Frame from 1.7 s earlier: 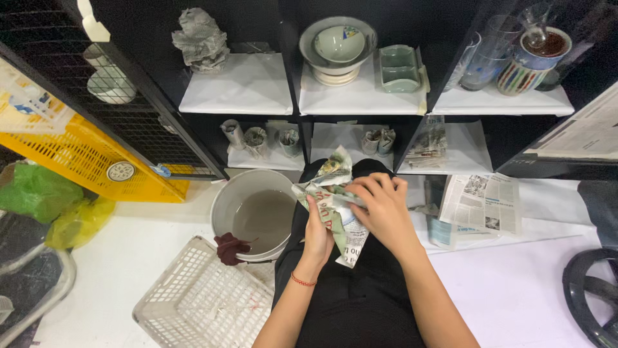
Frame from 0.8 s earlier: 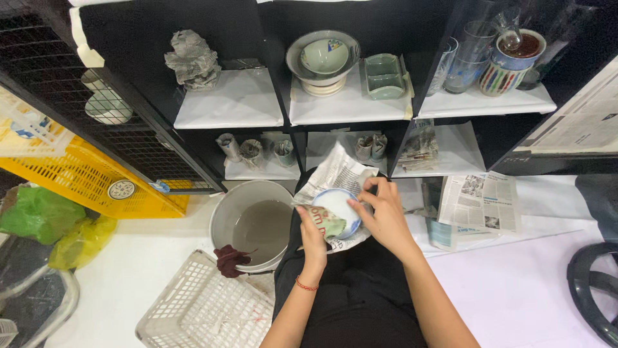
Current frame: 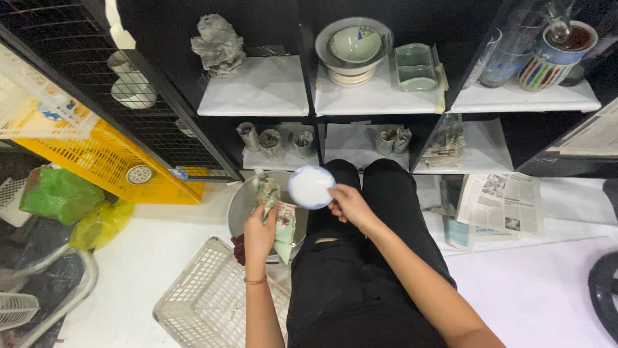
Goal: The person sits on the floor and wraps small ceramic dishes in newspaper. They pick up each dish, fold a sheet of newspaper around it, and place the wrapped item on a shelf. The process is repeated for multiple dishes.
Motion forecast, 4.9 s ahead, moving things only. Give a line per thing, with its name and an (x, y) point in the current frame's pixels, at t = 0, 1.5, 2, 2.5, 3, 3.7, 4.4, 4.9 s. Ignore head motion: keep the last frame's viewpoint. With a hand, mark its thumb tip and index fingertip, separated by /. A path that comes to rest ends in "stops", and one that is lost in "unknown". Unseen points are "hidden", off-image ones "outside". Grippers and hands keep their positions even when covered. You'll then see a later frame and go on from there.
small blue-rimmed white dish: (312, 187) (356, 142) stops
newspaper piece with colour photo: (273, 211) (341, 194) (398, 195) (382, 201) (383, 221) (386, 250) (389, 256) (375, 237)
left hand: (275, 206)/(270, 205) (330, 168)/(353, 164) (350, 201)/(355, 189) (359, 195)/(361, 189) (359, 214)/(356, 185) (354, 212)/(354, 204) (352, 214)/(362, 208) (345, 198)/(350, 191)
right hand: (330, 190)/(329, 199) (378, 195)/(378, 173) (432, 194)/(451, 172) (401, 207)/(396, 198) (425, 210)/(428, 209) (436, 235)/(439, 223) (463, 247)/(465, 246) (430, 240)/(438, 240)

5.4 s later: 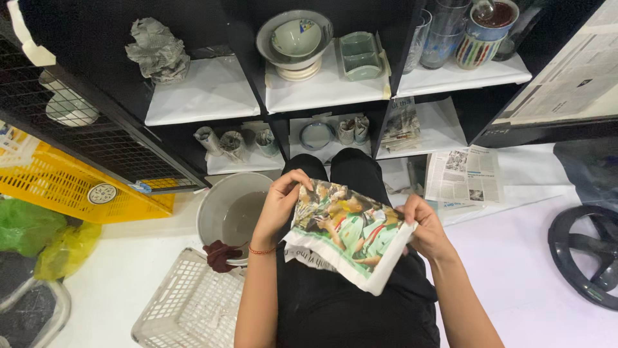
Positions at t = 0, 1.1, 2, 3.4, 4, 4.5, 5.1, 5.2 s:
newspaper piece with colour photo: (348, 232) (345, 209) (358, 224) (399, 198) (440, 125) (406, 117) (398, 123) (398, 123)
left hand: (304, 186)/(308, 191) (326, 202)/(332, 173) (332, 220)/(335, 164) (396, 188)/(387, 187) (393, 150)/(390, 145) (404, 156)/(397, 130) (405, 147)/(394, 128) (396, 148)/(393, 134)
right hand: (407, 219)/(412, 221) (372, 206)/(391, 192) (388, 180)/(374, 182) (429, 173)/(438, 168) (452, 143)/(460, 135) (399, 123)/(411, 123) (414, 121)/(426, 114) (412, 128)/(423, 119)

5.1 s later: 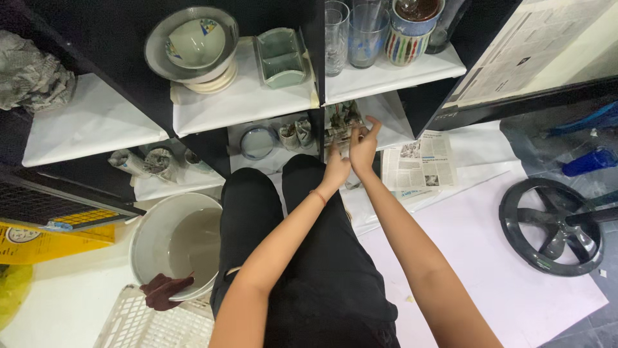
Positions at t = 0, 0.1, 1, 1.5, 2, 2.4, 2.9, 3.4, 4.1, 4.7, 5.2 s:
newspaper piece with blue headline: (26, 70) (26, 70) (26, 70) (14, 64) (12, 62) (71, 109) (147, 199) (202, 203) (210, 205) (238, 215) (264, 200)
small pale ceramic dish: hidden hidden hidden hidden hidden hidden hidden hidden hidden (244, 174) (239, 150)
left hand: (350, 151)/(337, 132) (339, 156)/(335, 140) (82, 143)/(70, 135) (20, 89)/(15, 78) (27, 110)/(9, 92) (40, 140)/(43, 121) (151, 195)/(162, 181) (174, 207)/(190, 187) (172, 212)/(200, 196) (235, 197)/(226, 179) (256, 169)/(256, 168)
right hand: (354, 125)/(366, 116) (352, 134)/(362, 123) (119, 177)/(102, 158) (69, 82)/(61, 68) (48, 73)/(64, 63) (81, 106)/(89, 99) (135, 231)/(145, 195) (216, 183)/(235, 175) (210, 210)/(221, 206) (272, 159)/(278, 169) (255, 147)/(262, 152)

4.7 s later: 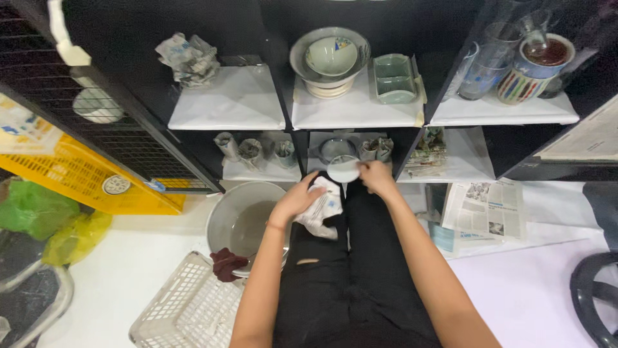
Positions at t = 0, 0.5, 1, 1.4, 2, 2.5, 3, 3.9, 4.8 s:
newspaper piece with blue headline: (321, 206) (331, 200) (326, 194) (329, 176) (344, 187) (359, 200) (347, 215) (349, 254) (359, 228)
small pale ceramic dish: (344, 169) (337, 151) (334, 152) (339, 150) stops
left hand: (324, 189)/(315, 172) (330, 171)/(329, 170) (335, 170)/(333, 166) (332, 160)/(330, 147) (286, 169)/(319, 145) (324, 195)/(323, 179) (323, 220)/(316, 174) (317, 237)/(321, 242) (329, 211)/(332, 197)
right hand: (358, 164)/(360, 174) (340, 151)/(344, 156) (337, 154)/(340, 160) (352, 161)/(351, 162) (374, 183)/(382, 169) (393, 184)/(417, 168) (368, 212)/(366, 192) (378, 226)/(376, 226) (388, 228)/(383, 180)

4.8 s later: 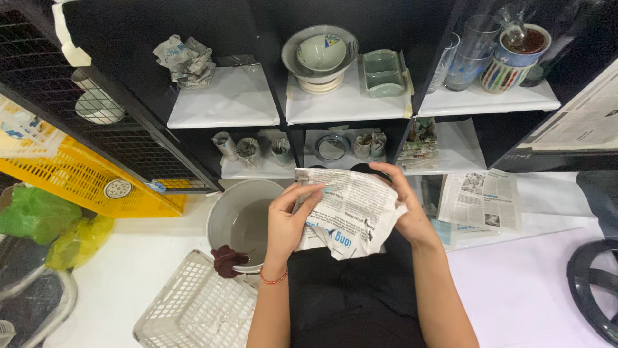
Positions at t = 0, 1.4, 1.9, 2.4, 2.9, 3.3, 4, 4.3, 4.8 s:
newspaper piece with blue headline: (348, 211) (340, 175) (357, 211) (368, 212) (371, 227) (384, 226) (418, 207) (432, 196) (455, 143)
left hand: (320, 198)/(322, 184) (337, 212)/(292, 157) (335, 206)/(330, 171) (346, 218)/(352, 186) (344, 212)/(342, 224) (347, 224)/(362, 232) (397, 200)/(408, 189) (418, 209)/(423, 175) (426, 154)/(423, 136)
right hand: (375, 210)/(371, 167) (375, 184)/(376, 160) (380, 190)/(377, 176) (392, 208)/(386, 196) (411, 218)/(408, 231) (397, 217)/(410, 203) (433, 216)/(451, 204) (457, 209)/(457, 207) (459, 160)/(461, 144)

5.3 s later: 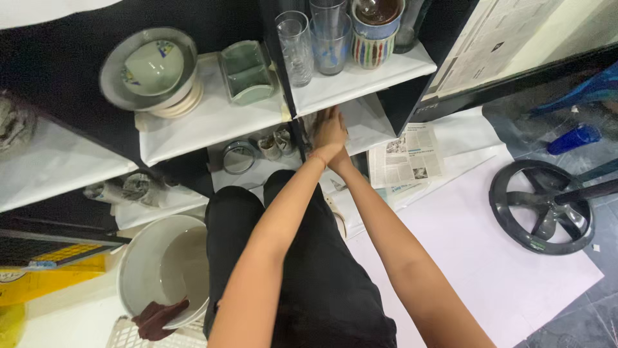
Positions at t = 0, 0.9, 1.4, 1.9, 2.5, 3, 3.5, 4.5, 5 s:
newspaper piece with blue headline: (323, 126) (334, 135) (323, 135) stops
newspaper-wrapped dish bundle: (12, 121) (12, 121) (12, 121) (12, 121) (12, 121) outside outside (55, 190) (124, 208)
left hand: (340, 116)/(337, 101) (335, 130)/(327, 119) (331, 161)/(330, 137) (228, 197)/(229, 189) outside outside outside (1, 230)/outside (81, 250)/(84, 244)
right hand: (312, 147)/(318, 129) (341, 156)/(336, 148) (338, 160)/(338, 153) (238, 191)/(238, 186) (100, 218)/(94, 209) (53, 154)/(40, 136) (14, 104)/(22, 105) (62, 183)/(56, 179) (131, 232)/(132, 219)

